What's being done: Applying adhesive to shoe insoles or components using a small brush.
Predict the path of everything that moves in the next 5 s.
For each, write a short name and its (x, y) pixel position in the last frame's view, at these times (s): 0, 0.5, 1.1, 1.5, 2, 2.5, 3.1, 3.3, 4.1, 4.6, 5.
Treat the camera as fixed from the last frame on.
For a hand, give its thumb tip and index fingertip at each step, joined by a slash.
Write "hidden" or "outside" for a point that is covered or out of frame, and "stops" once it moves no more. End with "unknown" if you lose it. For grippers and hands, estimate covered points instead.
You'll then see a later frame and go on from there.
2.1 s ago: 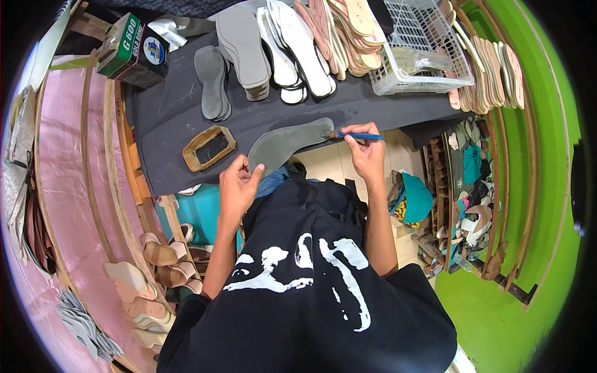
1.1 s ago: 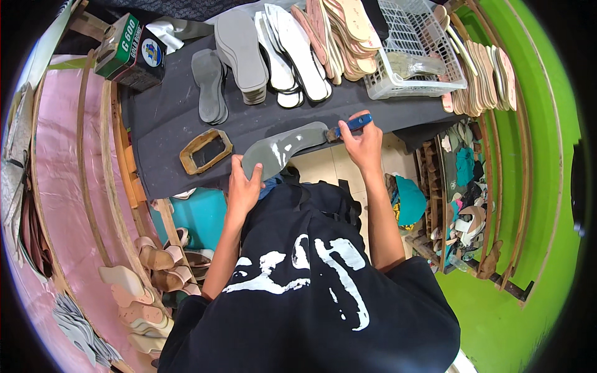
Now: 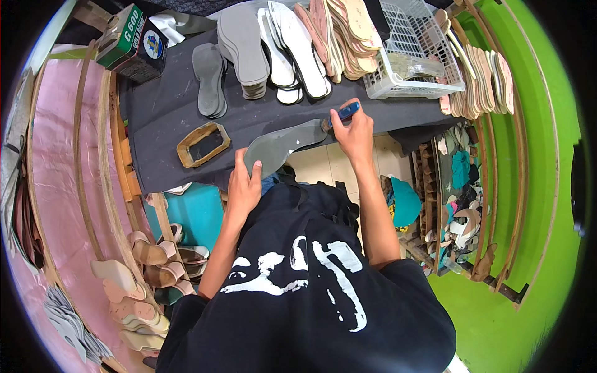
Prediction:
dark grey shoe insole: (285, 143) (286, 141) (283, 145) (284, 145) (287, 146) (288, 140) (293, 136) (295, 133) (297, 129) stops
small blue-handled brush: (341, 115) (339, 109) (340, 124) (344, 124) (336, 121) (327, 123) (342, 126) (346, 130) (335, 113) (327, 114) (310, 113)
left hand: (257, 160)/(250, 148) (256, 157)/(250, 146) (255, 161)/(247, 151) (255, 162)/(247, 152) (258, 162)/(250, 153) (258, 151)/(251, 145) (265, 148)/(257, 143) (265, 145)/(258, 141) (269, 134)/(261, 132) (269, 134)/(257, 127) (270, 134)/(257, 129)
right hand: (334, 110)/(345, 111) (331, 105)/(343, 106) (332, 118)/(343, 120) (332, 123)/(342, 121) (328, 116)/(338, 117) (322, 118)/(330, 119) (337, 128)/(341, 123) (340, 135)/(344, 130) (327, 117)/(333, 111) (319, 118)/(322, 111) (306, 117)/(308, 110)

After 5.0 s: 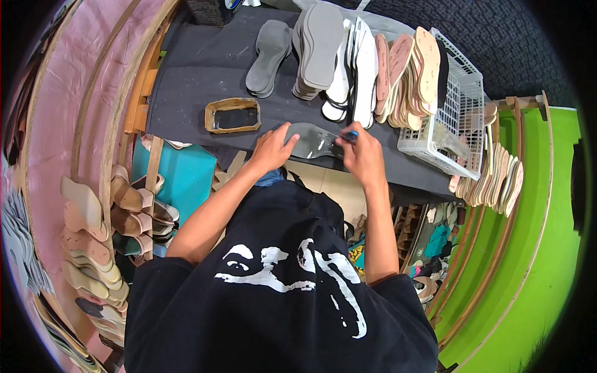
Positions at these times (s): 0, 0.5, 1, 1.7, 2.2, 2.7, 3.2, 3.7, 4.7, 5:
small blue-handled brush: (346, 138) (341, 142) (336, 137) (334, 135) (338, 128) (330, 117) (317, 144) (308, 140) (321, 123) (322, 125)
left hand: (297, 137)/(286, 125) (298, 138)/(287, 124) (298, 137)/(287, 124) (299, 134)/(285, 122) (295, 144)/(289, 125) (281, 151)/(287, 136) stops
right hand: (341, 139)/(347, 134) (335, 135)/(345, 138) (332, 128)/(344, 133) (323, 134)/(334, 132) (330, 128)/(340, 124) (316, 125)/(326, 118) (312, 146)/(318, 137) (300, 143)/(308, 134) (310, 127)/(320, 121) (310, 132)/(321, 127)

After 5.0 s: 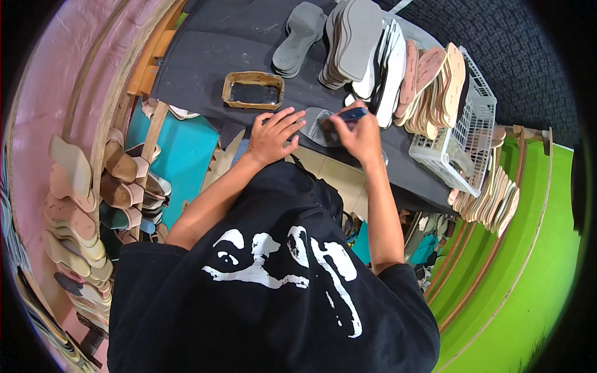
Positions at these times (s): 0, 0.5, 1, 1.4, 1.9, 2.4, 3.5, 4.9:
small blue-handled brush: (344, 117) (335, 114) (323, 115) (335, 101) (320, 107) (333, 104) (320, 108) (344, 120)
left hand: (295, 136)/(303, 122) (295, 136)/(300, 122) (296, 136)/(297, 122) (296, 137)/(296, 127) (295, 136)/(293, 128) (295, 137)/(295, 127) (296, 138)/(296, 125) (293, 154)/(311, 140)
right hand: (331, 121)/(342, 119) (324, 115)/(337, 112) (317, 117)/(330, 110) (319, 108)/(333, 102) (309, 107)/(323, 101) (323, 105)/(336, 101) (311, 113)/(326, 111) (338, 120)/(350, 116)

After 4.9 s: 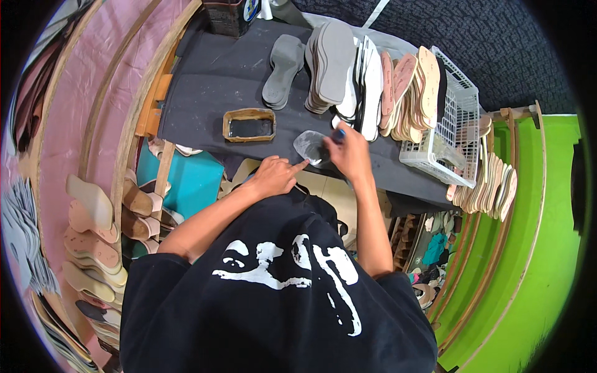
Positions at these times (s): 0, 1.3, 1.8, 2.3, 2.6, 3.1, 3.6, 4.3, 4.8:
dark grey shoe insole: (331, 155) (339, 161) (333, 159) (324, 156) (322, 154) (317, 153) (321, 156) (370, 176) (458, 151)
small blue-handled brush: (334, 139) (359, 169) (341, 162) (357, 159) (365, 167) (298, 128) (277, 122) stops
left hand: (292, 177)/(307, 162) (295, 155)/(292, 136) (293, 152)/(297, 154) (282, 155)/(287, 156) (280, 155)/(284, 155) (245, 149)/(256, 158) (269, 163)/(273, 158) (318, 177)/(327, 166) (434, 150)/(431, 132)
right hand: (327, 140)/(337, 135) (356, 168)/(363, 168) (337, 163)/(344, 159) (351, 157)/(357, 156) (358, 164)/(365, 166) (295, 127)/(300, 126) (339, 153)/(352, 136) (395, 202)/(409, 181) (465, 176)/(477, 161)

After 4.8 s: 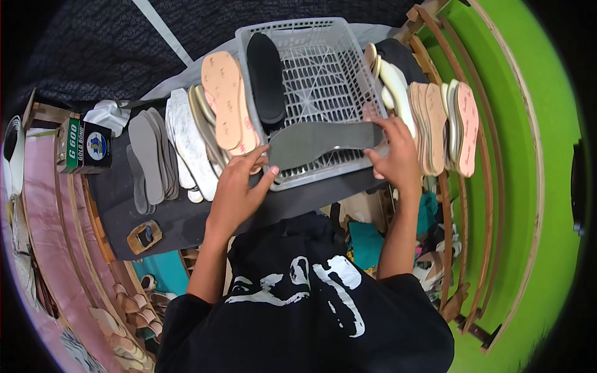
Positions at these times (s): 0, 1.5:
dark grey shoe insole: (325, 137) (307, 146)
left hand: (273, 171)/(265, 148) (209, 244)/(203, 223)
right hand: (370, 151)/(375, 123) (217, 232)/(203, 214)

